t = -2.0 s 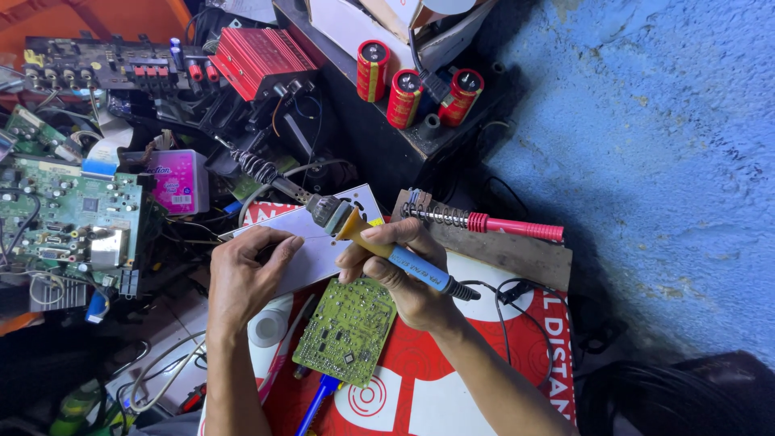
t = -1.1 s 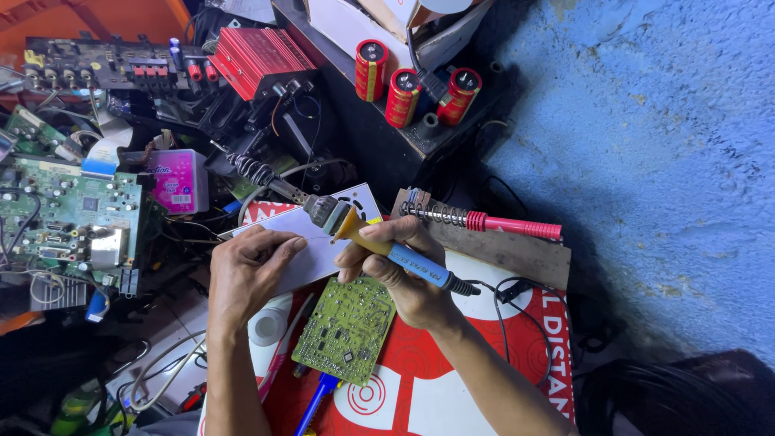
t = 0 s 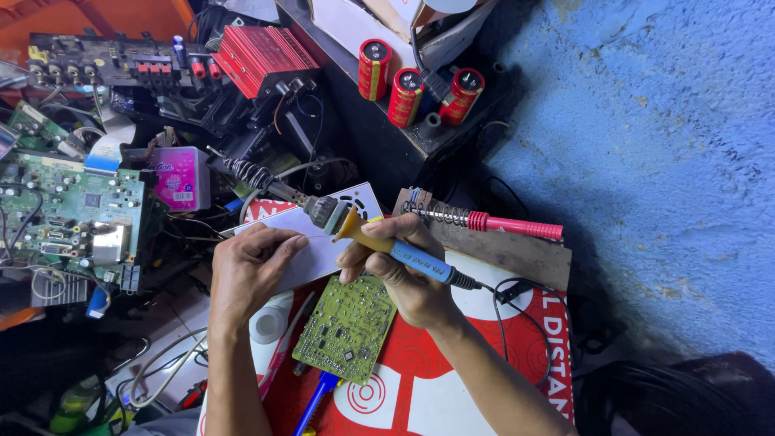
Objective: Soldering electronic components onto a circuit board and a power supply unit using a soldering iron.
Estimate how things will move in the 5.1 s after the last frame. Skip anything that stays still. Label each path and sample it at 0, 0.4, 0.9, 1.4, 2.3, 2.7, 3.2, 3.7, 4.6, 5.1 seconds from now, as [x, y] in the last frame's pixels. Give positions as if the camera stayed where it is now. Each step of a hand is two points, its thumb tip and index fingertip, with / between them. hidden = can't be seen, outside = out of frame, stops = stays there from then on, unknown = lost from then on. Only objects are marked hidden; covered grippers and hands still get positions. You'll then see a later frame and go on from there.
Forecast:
soldering iron with blue and yellow handle: [350, 225] [352, 224] [353, 224] [353, 223] [363, 218] [362, 217] [361, 218] [360, 216] [358, 216] [366, 202]
right hand: [373, 260]/[368, 231] [376, 258]/[371, 225] [376, 258]/[372, 225] [377, 258]/[372, 226] [392, 248]/[385, 213] [384, 250]/[383, 217] [383, 251]/[382, 218] [381, 252]/[381, 220] [381, 250]/[380, 220] [383, 217]/[376, 198]

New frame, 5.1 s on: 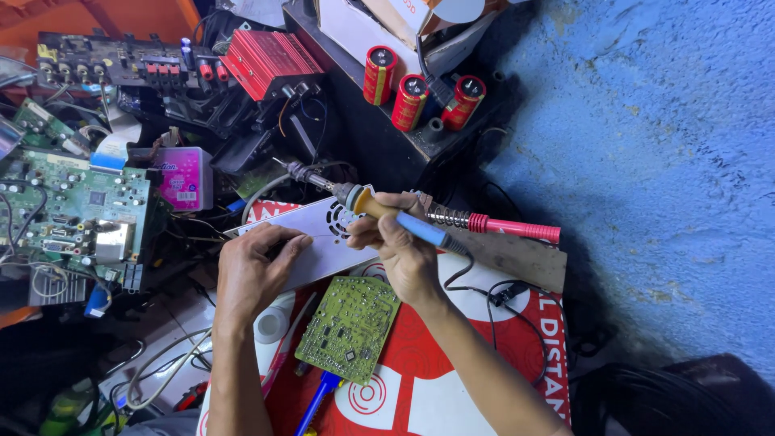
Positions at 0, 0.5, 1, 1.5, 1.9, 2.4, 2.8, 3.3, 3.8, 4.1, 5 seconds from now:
soldering iron with blue and yellow handle: [368, 205] [341, 219] [339, 216] [341, 214] [335, 225] [332, 237] [333, 240] [334, 228] [344, 218] [351, 214] [346, 210]
left hand: [306, 237]/[305, 239] [309, 239]/[308, 241] [311, 238]/[306, 249] [310, 233]/[297, 235] [313, 264]/[272, 193] [328, 268]/[263, 184] [329, 266]/[264, 184] [280, 268]/[234, 207] [230, 242]/[239, 241] [196, 242]/[223, 245] [282, 362]/[272, 351]
right hand: [385, 220]/[378, 201] [342, 243]/[339, 233] [345, 238]/[332, 225] [356, 230]/[339, 219] [356, 238]/[339, 231] [354, 248]/[339, 244] [356, 249]/[339, 246] [355, 239]/[339, 233] [370, 224]/[351, 215] [379, 221]/[359, 212] [370, 220]/[354, 209]

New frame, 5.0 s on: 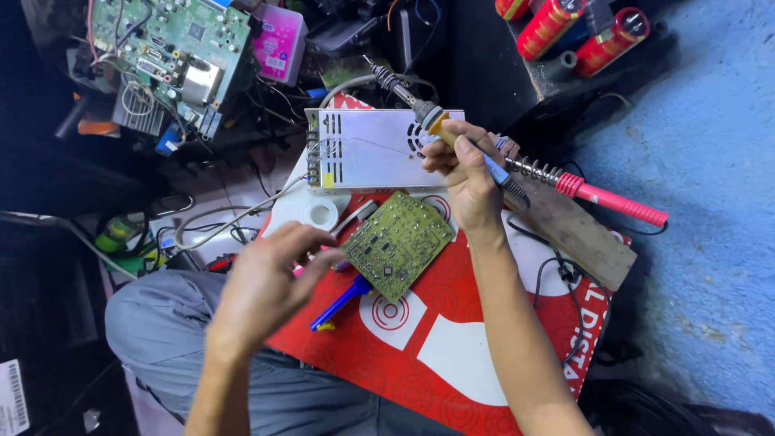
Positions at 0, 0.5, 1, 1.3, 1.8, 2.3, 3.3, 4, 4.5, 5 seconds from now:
soldering iron with blue and yellow handle: [441, 124] [440, 121] [440, 124] [440, 123] [439, 123] [436, 126] [447, 121] [446, 133] [452, 143] [438, 202]
purple-handled screwdriver: hidden hidden [375, 266] [376, 265] [375, 265] [353, 257] [352, 171] [307, 96] [312, 116] [322, 138]
small yellow-green circuit board: [397, 245] [422, 246] stops
left hand: [338, 247]/[331, 233] [394, 263]/[385, 245] [363, 255]/[355, 256] [370, 266]/[358, 268] [372, 276]/[360, 270] [320, 279]/[335, 246] [330, 166]/[331, 161] [303, 119]/[294, 115] [303, 127]/[298, 119] [329, 139]/[307, 138]
right hand: [463, 141]/[448, 125] [464, 139]/[450, 122] [461, 141]/[445, 127] [460, 142]/[444, 130] [459, 138]/[444, 123] [461, 139]/[444, 123] [468, 136]/[452, 120] [472, 143]/[460, 119] [480, 151]/[470, 141] [434, 220]/[447, 208]

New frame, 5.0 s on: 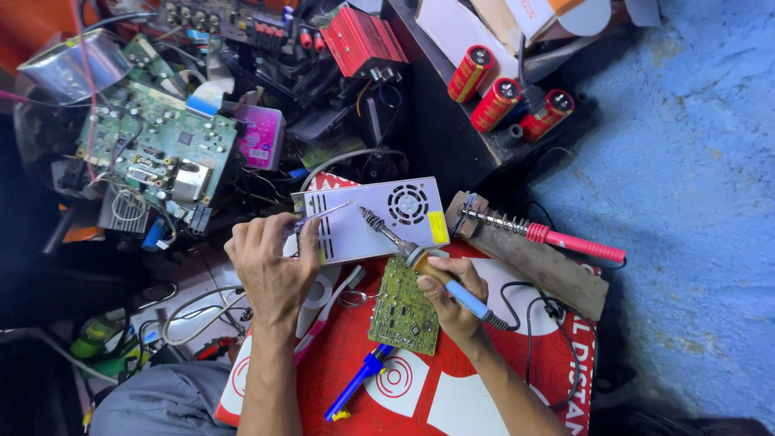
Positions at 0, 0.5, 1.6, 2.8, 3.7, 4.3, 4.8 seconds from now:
soldering iron with blue and yellow handle: [424, 260] [414, 280] stops
purple-handled screwdriver: [310, 218] [314, 225] [287, 213] [313, 230] stops
left hand: [317, 219]/[297, 220] [321, 223]/[299, 228] [300, 225]/[286, 210] [321, 227]/[314, 227] [313, 221]/[312, 229] [310, 220]/[310, 226] [306, 220]/[308, 230]
right hand: [422, 278]/[432, 264] [417, 297]/[419, 288] [413, 299]/[419, 292] [414, 298]/[422, 290] [415, 295]/[421, 288] [409, 299]/[412, 290] [410, 300]/[413, 289]

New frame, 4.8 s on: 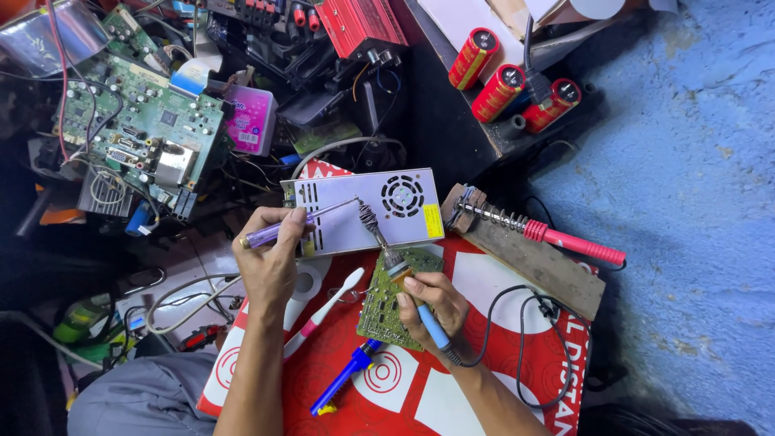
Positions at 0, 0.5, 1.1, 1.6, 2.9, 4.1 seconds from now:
right hand: [403, 296]/[407, 284] [404, 296]/[408, 286] [404, 295]/[408, 286] [405, 293]/[409, 287] [407, 293]/[413, 285] [423, 287]/[422, 277]

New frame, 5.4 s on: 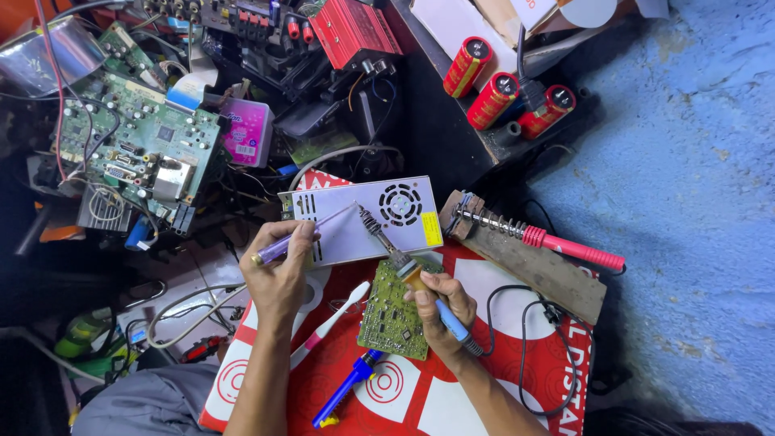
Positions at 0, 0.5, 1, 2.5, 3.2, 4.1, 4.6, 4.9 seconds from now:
right hand: [421, 296]/[420, 287] [420, 295]/[420, 286] [418, 296]/[419, 290] [400, 303]/[400, 293] stops

